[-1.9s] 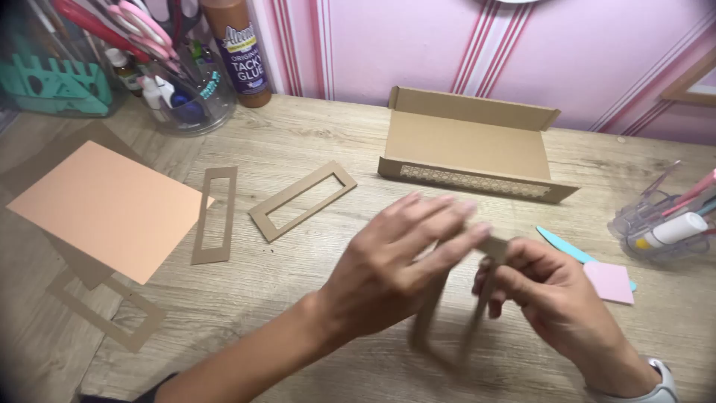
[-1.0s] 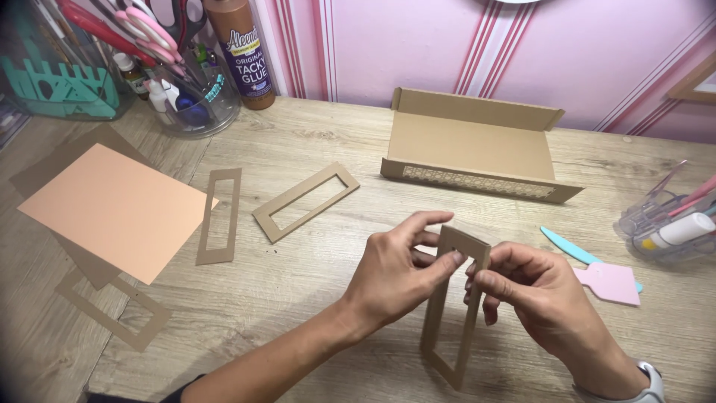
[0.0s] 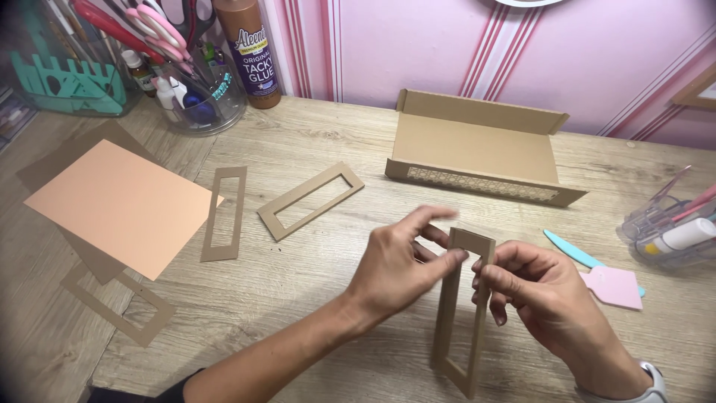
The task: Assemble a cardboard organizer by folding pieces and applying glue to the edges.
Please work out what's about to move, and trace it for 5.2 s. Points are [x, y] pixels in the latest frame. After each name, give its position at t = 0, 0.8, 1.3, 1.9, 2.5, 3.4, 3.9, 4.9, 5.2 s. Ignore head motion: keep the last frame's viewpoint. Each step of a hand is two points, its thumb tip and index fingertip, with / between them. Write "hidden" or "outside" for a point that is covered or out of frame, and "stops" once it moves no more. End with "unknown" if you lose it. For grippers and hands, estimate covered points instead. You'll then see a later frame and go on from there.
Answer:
cardboard window frame with folded flap: [463, 310] [469, 313] [457, 317] [450, 320] stops
left hand: [464, 258]/[457, 212] [450, 267]/[448, 235] [450, 278]/[457, 264] [445, 279]/[453, 264] [445, 279]/[455, 265] stops
right hand: [487, 275]/[482, 276] [494, 266]/[485, 268] [506, 297]/[472, 268] [473, 323]/[458, 290] [485, 306]/[469, 274] [477, 330]/[460, 299] [484, 322]/[465, 294] [491, 307]/[471, 276] [487, 339]/[468, 305]

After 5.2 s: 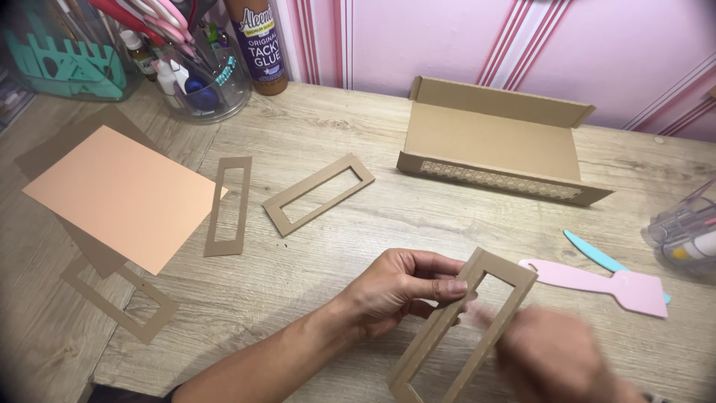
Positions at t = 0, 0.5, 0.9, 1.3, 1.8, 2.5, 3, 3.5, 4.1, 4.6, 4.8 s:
cardboard window frame with folded flap: [462, 330] [462, 330] [464, 330] [462, 330] [451, 318] [433, 307] [475, 221] [470, 255] [449, 294] stops
left hand: [462, 291]/[471, 274] [461, 289]/[470, 273] [464, 289]/[475, 272] [462, 290]/[474, 274] [457, 270]/[466, 265] [460, 296]/[475, 271] [421, 236]/[424, 211] [425, 240]/[428, 212] [438, 267]/[441, 261] [442, 281]/[444, 265] [443, 282]/[444, 268]
right hand: [505, 348]/[487, 312] [496, 344]/[481, 315] [509, 320]/[492, 288] [506, 328]/[486, 299] [486, 352]/[466, 338] [496, 288]/[485, 268] [537, 238]/[532, 227] [530, 242]/[525, 236] [488, 272]/[483, 265] [478, 277]/[475, 270] [472, 282]/[467, 270]

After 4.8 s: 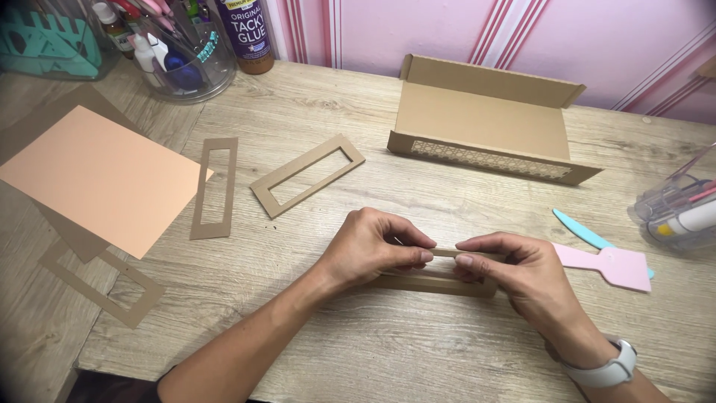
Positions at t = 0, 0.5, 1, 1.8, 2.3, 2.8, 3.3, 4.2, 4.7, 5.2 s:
cardboard window frame with folded flap: [434, 273] [431, 282] [430, 284] [431, 285] [428, 284] [429, 286] [428, 284] [438, 265] [453, 228] [402, 240]
pink plastic spatula: [595, 262] [595, 262] [595, 262] [595, 262] [595, 262] [595, 262] [595, 262] [595, 262] [595, 262] [624, 267]
left hand: [432, 260]/[433, 246] [424, 260]/[422, 249] [422, 261]/[422, 255] [423, 260]/[421, 258] [425, 261]/[422, 256] [419, 263]/[416, 256] [392, 258]/[405, 252] [407, 251]/[408, 225] [407, 223]/[402, 200] [399, 243]/[389, 204]
right hand: [461, 260]/[457, 249] [448, 270]/[448, 256] [446, 265]/[445, 258] [439, 269]/[440, 258] [437, 266]/[437, 256] [446, 270]/[448, 261] [460, 270]/[462, 264] [484, 258]/[472, 241] [488, 253]/[494, 240] [523, 250]/[533, 202]

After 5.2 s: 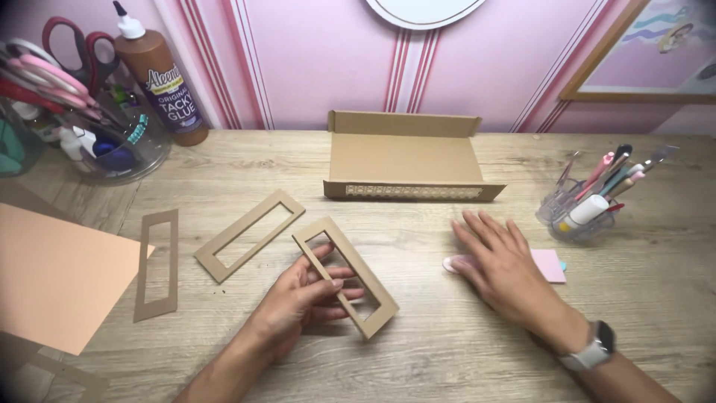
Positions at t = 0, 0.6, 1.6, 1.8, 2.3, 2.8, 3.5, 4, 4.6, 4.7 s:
cardboard window frame with folded flap: [346, 278] [291, 246] [314, 287] [325, 290] [321, 284] [316, 272] [331, 297] [359, 303] stops
folded cardboard tray with lace trim: [407, 158] [398, 155] [384, 262] stops
pink plastic spatula: [526, 265] [529, 306] stops
left hand: [340, 282]/[330, 247] [284, 249]/[271, 212] [298, 297]/[309, 241] [306, 297]/[320, 246] [316, 311]/[318, 257] [320, 304]/[309, 252] [307, 309]/[308, 291] [324, 323]/[320, 301] [329, 318]/[335, 295] [330, 320]/[335, 302]
right hand: [454, 266]/[453, 222] [448, 220]/[440, 190] [389, 291]/[370, 285] [359, 286]/[349, 294] [350, 292]/[348, 270] [342, 292]/[341, 260] [371, 288]/[354, 275] [409, 305]/[391, 286] [400, 306]/[389, 283] [391, 317]/[379, 293]

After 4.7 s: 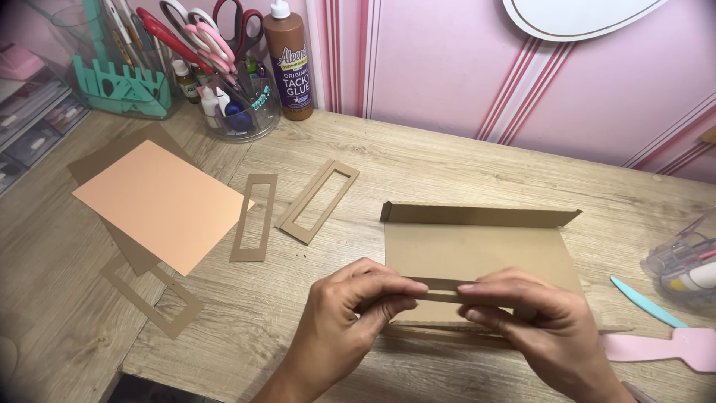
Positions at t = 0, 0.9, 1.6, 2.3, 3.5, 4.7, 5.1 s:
cardboard window frame with folded flap: [442, 297] [448, 300] [446, 309] [447, 307] [421, 292] [413, 270] [408, 271]
small white glue bottle with yellow tip: [698, 278] [698, 278] [698, 278] [698, 278] [698, 278] [629, 256] [404, 348]
left hand: [414, 304]/[424, 289] [406, 300]/[394, 300] [421, 312]/[428, 299] [403, 302]/[404, 288] [442, 291]/[432, 254] [425, 253]/[434, 210] [421, 261]/[431, 216]
right hand: [470, 320]/[462, 294] [498, 311]/[507, 302] [478, 329]/[469, 307] [493, 318]/[490, 304] [465, 339]/[451, 304] [609, 308]/[606, 266] [431, 344]/[436, 332]

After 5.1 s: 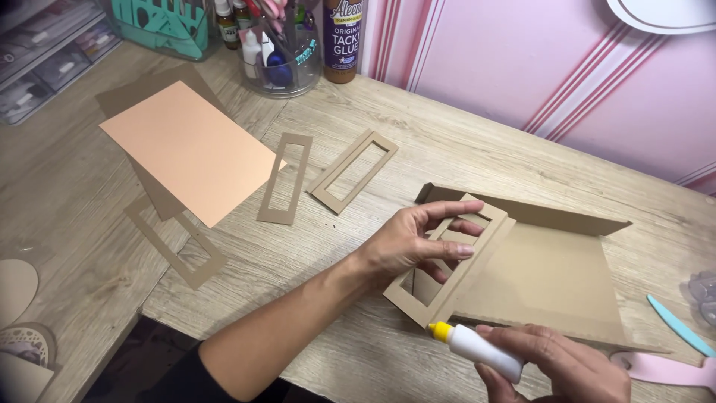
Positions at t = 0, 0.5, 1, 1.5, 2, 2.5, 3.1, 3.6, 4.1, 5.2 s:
cardboard window frame with folded flap: [450, 261] [449, 261] [452, 264] [452, 269] [453, 272] [452, 277] stops
small white glue bottle with yellow tip: [477, 349] [473, 350] [488, 339] [519, 317] [542, 300] [557, 293] [580, 276] [588, 268] [590, 271] [612, 259]
left hand: [469, 253]/[481, 208] [469, 253]/[481, 204] [471, 253]/[483, 201] [474, 256]/[486, 202] [474, 260]/[485, 206] [476, 265]/[489, 209] [476, 268]/[491, 213] [476, 270]/[492, 215] stops
right hand: [474, 341]/[481, 330] [472, 339]/[479, 330] [485, 340]/[486, 322] [501, 325]/[512, 308] [513, 327]/[527, 302] [521, 318]/[535, 294] [545, 296]/[560, 279] [557, 291]/[575, 268] [566, 281]/[581, 266] [586, 277]/[601, 252]

